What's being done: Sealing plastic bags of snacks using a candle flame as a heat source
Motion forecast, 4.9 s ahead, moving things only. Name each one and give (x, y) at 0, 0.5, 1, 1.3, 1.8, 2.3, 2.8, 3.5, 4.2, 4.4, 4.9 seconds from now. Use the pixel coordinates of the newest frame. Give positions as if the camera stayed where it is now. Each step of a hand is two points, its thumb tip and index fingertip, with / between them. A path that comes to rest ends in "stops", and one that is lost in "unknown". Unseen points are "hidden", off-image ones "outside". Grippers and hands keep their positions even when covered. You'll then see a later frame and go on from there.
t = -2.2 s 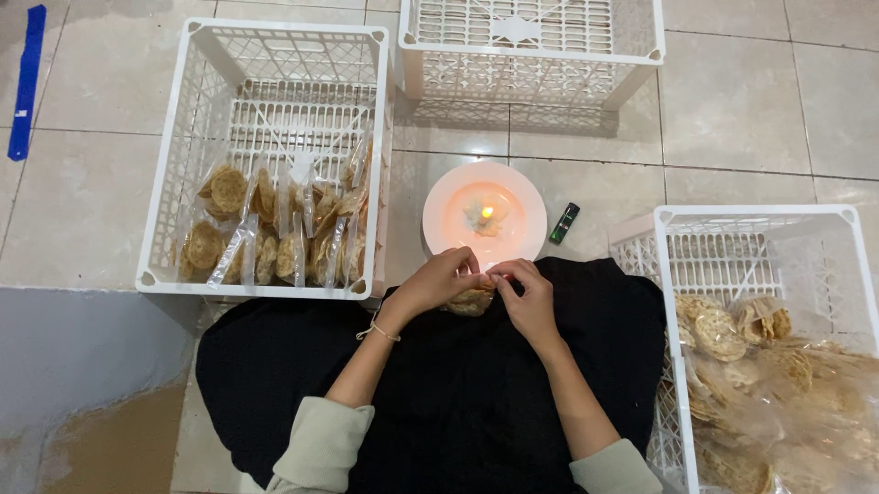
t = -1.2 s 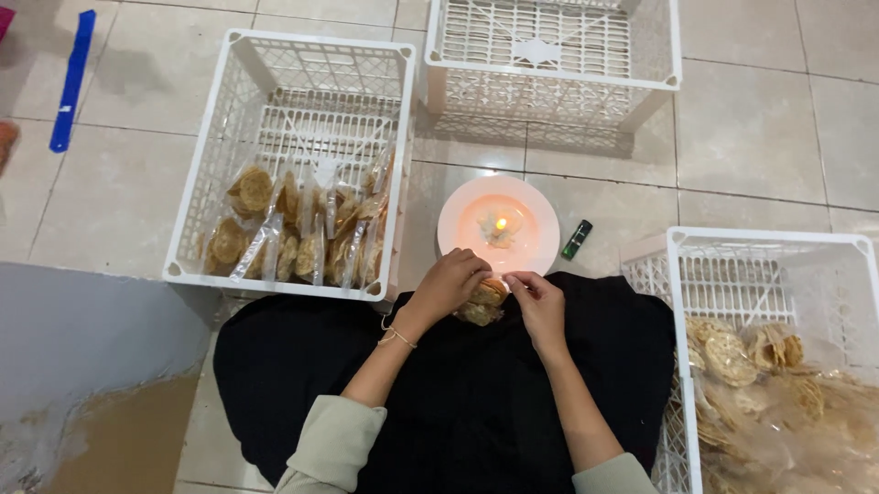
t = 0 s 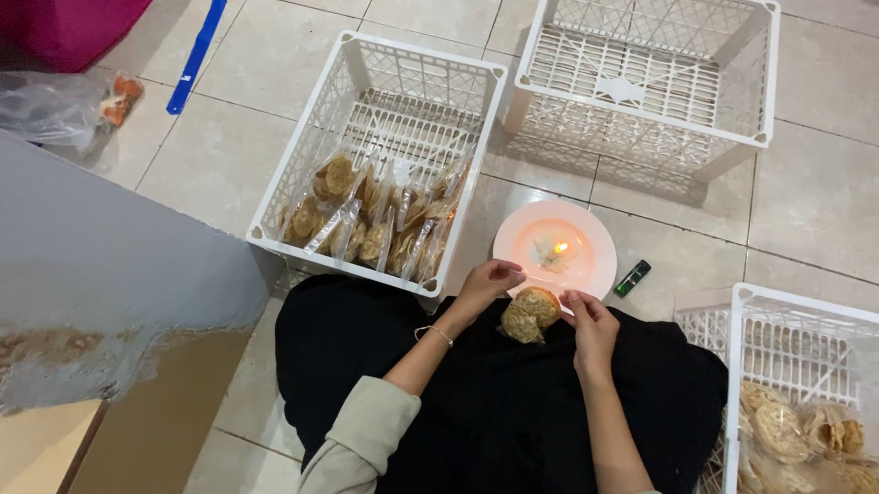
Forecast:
left hand: (527, 276)/(521, 266) (522, 273)/(518, 272) (519, 272)/(518, 274) (518, 269)/(517, 270) (519, 271)/(516, 271) (516, 268)/(513, 269) stops

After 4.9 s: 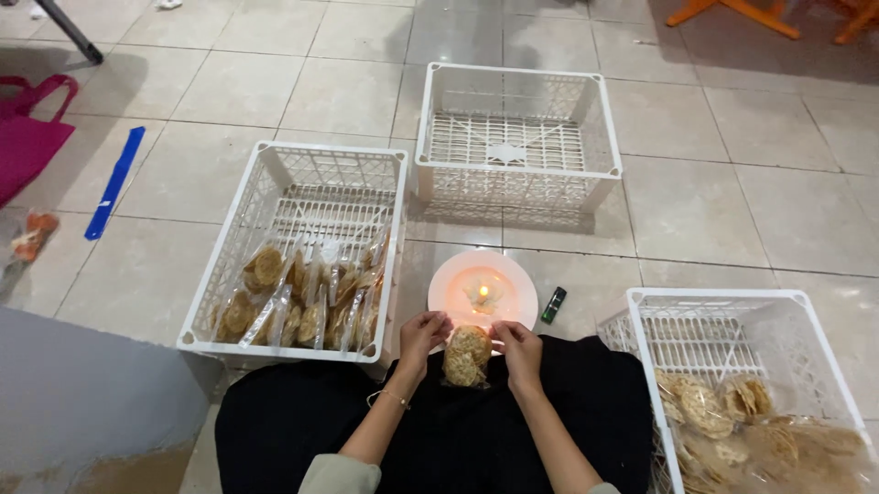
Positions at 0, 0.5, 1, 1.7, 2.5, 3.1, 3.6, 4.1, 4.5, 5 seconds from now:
clear plastic bag of round crackers: (467, 355) (465, 353) (469, 338) (464, 335) (461, 333) (461, 330) stops
left hand: (443, 314)/(446, 315) (440, 311)/(442, 313) (443, 299)/(445, 300) (439, 300)/(440, 301) (437, 296)/(437, 299) (436, 292)/(437, 294) (439, 291)/(439, 294) (441, 291)/(441, 294) stops
right hand: (495, 324)/(493, 323) (491, 321)/(490, 320) (492, 306)/(491, 306) (487, 304)/(485, 304) (483, 299)/(483, 300) (484, 296)/(483, 298) (485, 296)/(485, 299) (488, 296)/(487, 300) stops

